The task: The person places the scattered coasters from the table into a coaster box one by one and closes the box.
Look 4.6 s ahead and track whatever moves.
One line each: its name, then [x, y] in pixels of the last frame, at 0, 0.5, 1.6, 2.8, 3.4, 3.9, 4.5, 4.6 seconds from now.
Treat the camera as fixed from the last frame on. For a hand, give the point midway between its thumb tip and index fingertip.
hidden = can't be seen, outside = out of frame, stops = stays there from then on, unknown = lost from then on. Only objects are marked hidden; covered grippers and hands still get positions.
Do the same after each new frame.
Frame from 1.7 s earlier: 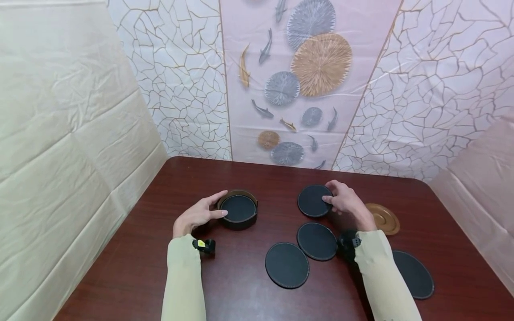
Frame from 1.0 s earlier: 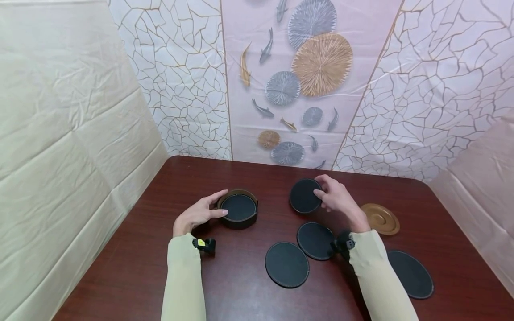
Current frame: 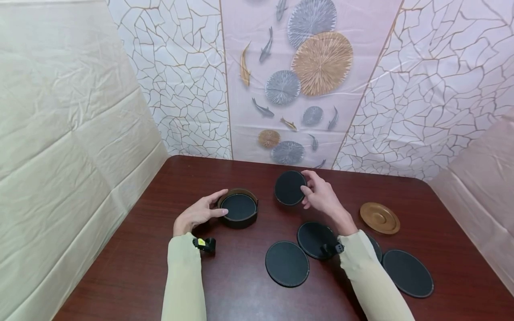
black round coaster: [291, 188] [282, 188] [261, 188] [249, 195] [246, 198] [244, 200] [239, 206] [239, 207]
right hand: [305, 180] [296, 181] [278, 185] [267, 192] [264, 194] [261, 197] [260, 205] [261, 205]

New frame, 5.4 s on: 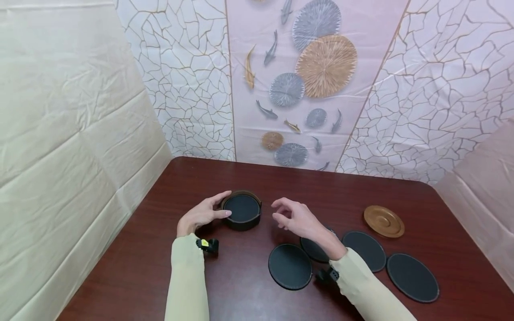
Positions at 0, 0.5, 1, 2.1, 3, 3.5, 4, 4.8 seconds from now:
black round coaster: [290, 267] [290, 267] [290, 267] [290, 266] [290, 264] [290, 259] [286, 249] [275, 224]
right hand: [276, 213] [284, 227] [290, 239] [295, 250] [294, 246] [295, 239] [293, 232] [288, 210]

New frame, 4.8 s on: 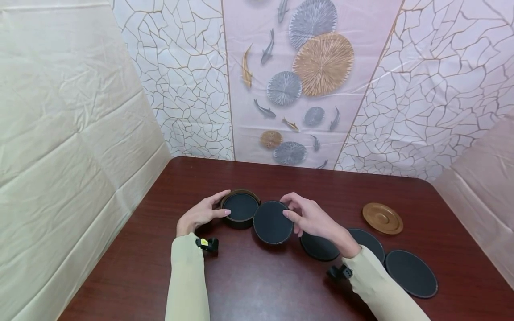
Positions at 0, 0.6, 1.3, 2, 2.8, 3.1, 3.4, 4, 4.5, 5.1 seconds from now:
black round coaster: [273, 222] [261, 206] [255, 198] [247, 197] [245, 200] [243, 203] [242, 203] [241, 204] stops
right hand: [286, 208] [278, 197] [274, 192] [265, 191] [263, 193] [260, 196] [259, 197] [260, 200] [269, 199] [283, 206]

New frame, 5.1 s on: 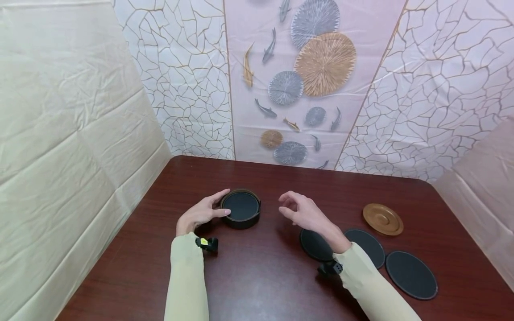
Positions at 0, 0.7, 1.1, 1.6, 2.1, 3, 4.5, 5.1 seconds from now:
black round coaster: [318, 244] [318, 244] [318, 244] [318, 244] [320, 242] [321, 246] [318, 238] [307, 224]
right hand: [284, 206] [303, 214] [313, 217] [320, 222] [324, 226] [330, 233] [328, 223] [318, 211]

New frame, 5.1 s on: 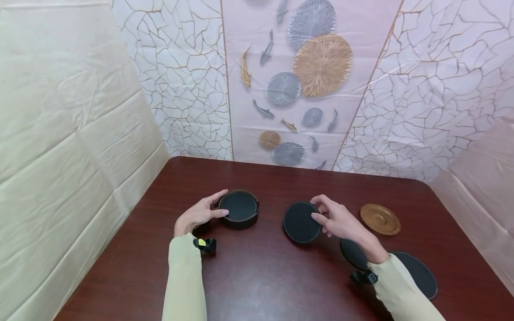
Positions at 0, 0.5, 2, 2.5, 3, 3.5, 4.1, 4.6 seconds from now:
black round coaster: [302, 222] [291, 212] [260, 199] [251, 200] [243, 201] [239, 203] stops
right hand: [316, 211] [306, 201] [276, 189] [266, 189] [259, 193] [254, 197] [256, 201] [262, 200]

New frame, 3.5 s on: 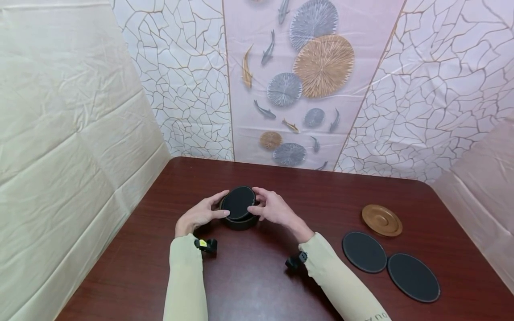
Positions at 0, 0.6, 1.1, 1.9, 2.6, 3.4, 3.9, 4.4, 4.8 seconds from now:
right hand: [255, 197] [257, 202] [264, 201] [286, 207] [315, 220] [351, 223] [357, 232] [365, 238] [366, 240]

